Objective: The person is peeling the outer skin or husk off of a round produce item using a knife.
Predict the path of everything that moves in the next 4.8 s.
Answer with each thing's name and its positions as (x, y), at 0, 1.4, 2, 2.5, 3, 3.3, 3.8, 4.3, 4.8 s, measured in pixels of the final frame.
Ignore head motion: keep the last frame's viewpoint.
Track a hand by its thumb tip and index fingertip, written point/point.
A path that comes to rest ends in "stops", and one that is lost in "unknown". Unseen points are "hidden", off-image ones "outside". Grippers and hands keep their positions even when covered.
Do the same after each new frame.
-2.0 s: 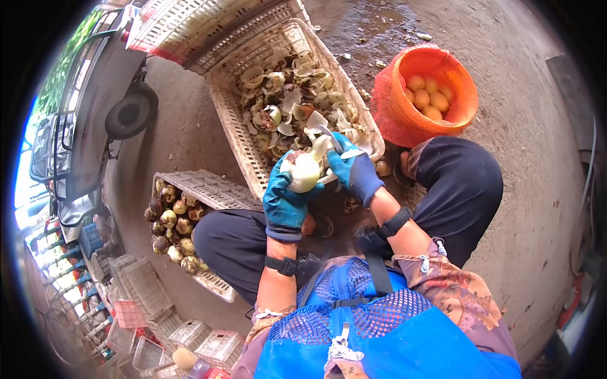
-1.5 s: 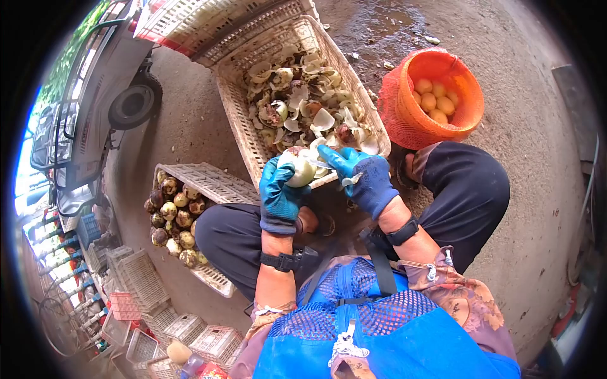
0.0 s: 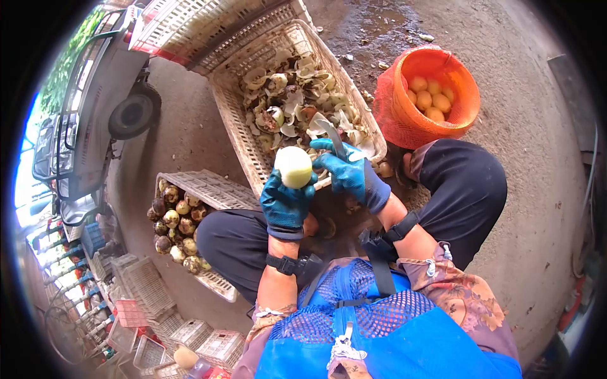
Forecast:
small curved knife: (337, 144) (340, 156) (341, 194) (341, 227) (361, 214) (357, 212) (342, 217) (328, 215) (311, 213)
pale peeled onion: (293, 167) outside hidden hidden hidden hidden hidden hidden hidden
pale onion with brown patches: (193, 264) (193, 264) (193, 264) (193, 264) (193, 264) (187, 266) (181, 251) (289, 201) (286, 198)
left hand: (275, 173)/(293, 158) (114, 25)/(135, 6) (119, 211)/(125, 204) (203, 273)/(206, 271) (198, 261)/(178, 268) (187, 261)/(181, 267) (164, 269)/(178, 244) (255, 209)/(288, 188) (254, 200)/(277, 182)
right hand: (328, 176)/(313, 162) (335, 172)/(328, 164) (325, 190)/(317, 175) (331, 228)/(327, 212) (348, 209)/(348, 199) (343, 204)/(344, 197) (327, 212)/(328, 186) (310, 218)/(299, 184) (323, 221)/(319, 198)

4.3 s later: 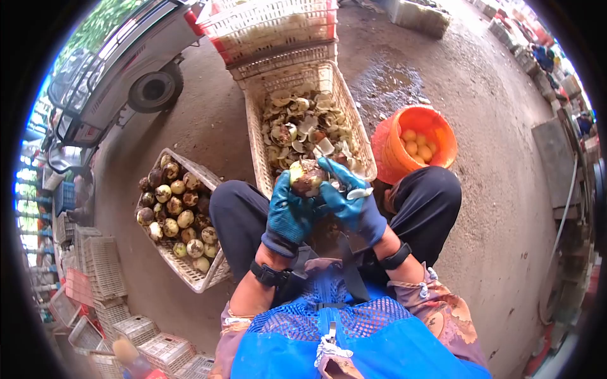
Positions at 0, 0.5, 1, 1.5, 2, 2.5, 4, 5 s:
small curved knife: (331, 200) (321, 191) (303, 196) (304, 191) (307, 189) (311, 188) (328, 166) (311, 190)
pale onion with brown patches: (307, 178) (299, 182) (292, 181) (295, 182) (298, 187) (303, 186) (310, 173) (296, 180)
left hand: (282, 174)/(311, 166) (279, 171)/(299, 165) (272, 171)/(286, 168) (278, 176)/(287, 171) (290, 182)/(289, 173) (294, 182)/(295, 170) (289, 169)/(299, 160) (274, 168)/(291, 164)
right hand: (326, 187)/(324, 161) (329, 200)/(331, 181) (314, 212)/(313, 196) (313, 206)/(317, 195) (309, 202)/(318, 190) (322, 201)/(324, 196) (316, 177)/(312, 169) (325, 200)/(315, 182)

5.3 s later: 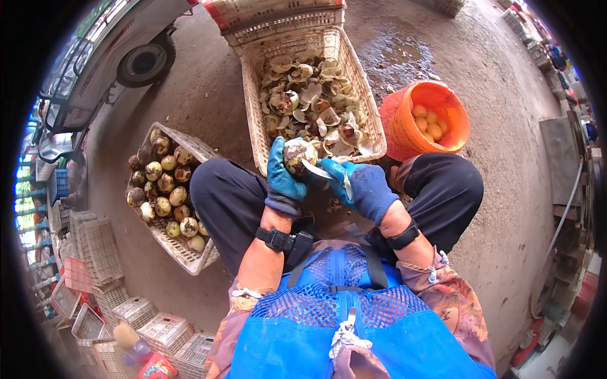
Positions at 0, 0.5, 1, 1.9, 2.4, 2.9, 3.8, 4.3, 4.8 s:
small curved knife: (317, 170) (322, 167) (323, 164) (322, 156) (317, 156) (317, 130) (344, 118) (345, 127) (327, 145)
pale onion with brown patches: (300, 156) (303, 160) (304, 161) (305, 159) (304, 159) (313, 159) (303, 151) (320, 136) (308, 144)
left hand: (278, 141)/(297, 138) (287, 143)/(300, 145) (288, 143)/(300, 141) (283, 144)/(297, 143) (286, 142)/(302, 142) (293, 149)/(306, 144) (284, 146)/(293, 130) (315, 140)/(306, 113) (318, 152)/(304, 131)
right hand: (336, 181)/(325, 164) (342, 174)/(338, 165) (339, 175)/(340, 169) (321, 169)/(322, 170) (332, 161)/(335, 157) (320, 152)/(322, 140) (344, 132)/(350, 117) (330, 142)/(323, 126) (334, 155)/(331, 133)

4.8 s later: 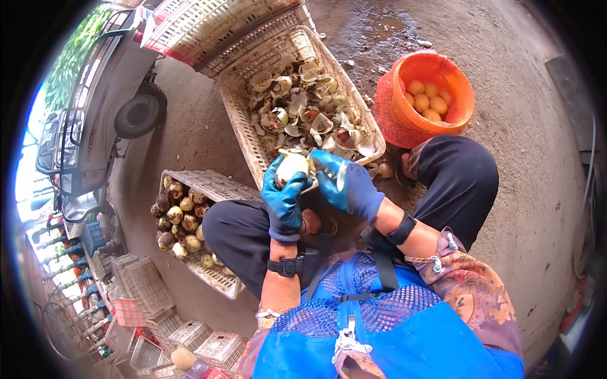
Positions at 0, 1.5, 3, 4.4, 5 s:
small curved knife: (312, 167) (323, 144) (320, 159) hidden hidden
pale onion with brown patches: (293, 171) (303, 172) (299, 170) (305, 171) (305, 176)
left hand: (303, 178)/(287, 158) (284, 171)/(284, 153) (286, 172)/(290, 158) (296, 163)/(299, 155) (301, 167)/(303, 154)
right hand: (322, 176)/(314, 153) (311, 164)/(304, 152) (315, 168)/(303, 162) (321, 168)/(319, 158) (325, 175)/(317, 159)

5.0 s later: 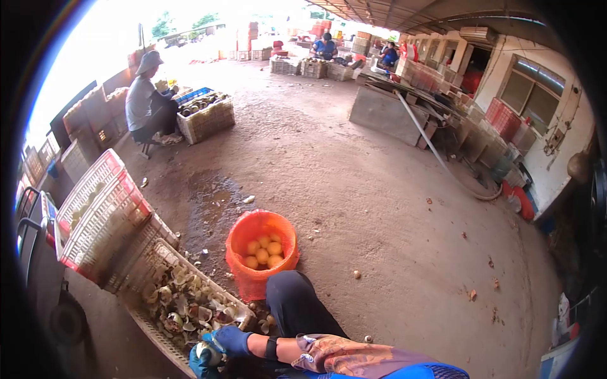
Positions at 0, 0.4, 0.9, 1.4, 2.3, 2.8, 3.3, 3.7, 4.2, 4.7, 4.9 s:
small curved knife: hidden hidden (197, 330) hidden hidden hidden (201, 334) (207, 338) (215, 342) (214, 325) (209, 321)
right hand: (220, 348)/(209, 340) (215, 342)/(209, 338) (208, 342)/(202, 338) (212, 338)/(208, 335) (211, 344)/(204, 339) (213, 341)/(206, 337) (212, 340)/(209, 340) (214, 332)/(206, 327) (229, 338)/(213, 333) (220, 334)/(216, 331) (215, 331)/(204, 319)

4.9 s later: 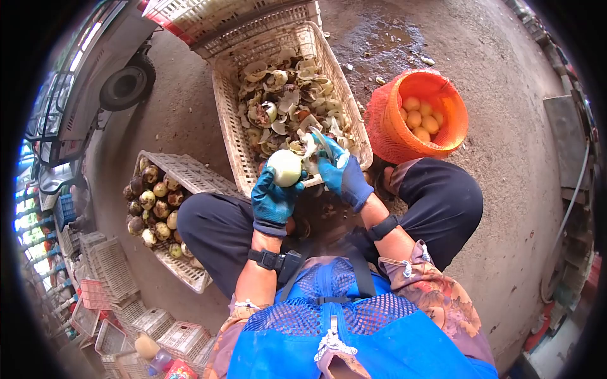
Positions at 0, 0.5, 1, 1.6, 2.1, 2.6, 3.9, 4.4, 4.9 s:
small curved knife: (322, 143) (321, 135) (320, 146) (333, 144) (344, 148) hidden (317, 201) (319, 203) (309, 209)
pale onion with brown patches: (285, 168) (285, 176) (301, 171) (313, 197) (318, 177) (467, 127) hidden hidden hidden
left hand: (268, 172)/(280, 157) (258, 168)/(286, 154) (297, 180)/(277, 145) (325, 205)/(290, 166) (313, 181)/(310, 157) (385, 101)/(395, 96) (181, 224)/(170, 211) (182, 221)/(175, 214) (142, 249)/(149, 226)
right hand: (320, 160)/(317, 136) (323, 150)/(322, 146) (309, 169)/(302, 144) (320, 172)/(314, 138) (329, 155)/(329, 137) (313, 174)/(305, 165) (318, 219)/(319, 208) (321, 217)/(324, 206) (308, 211)/(304, 197)

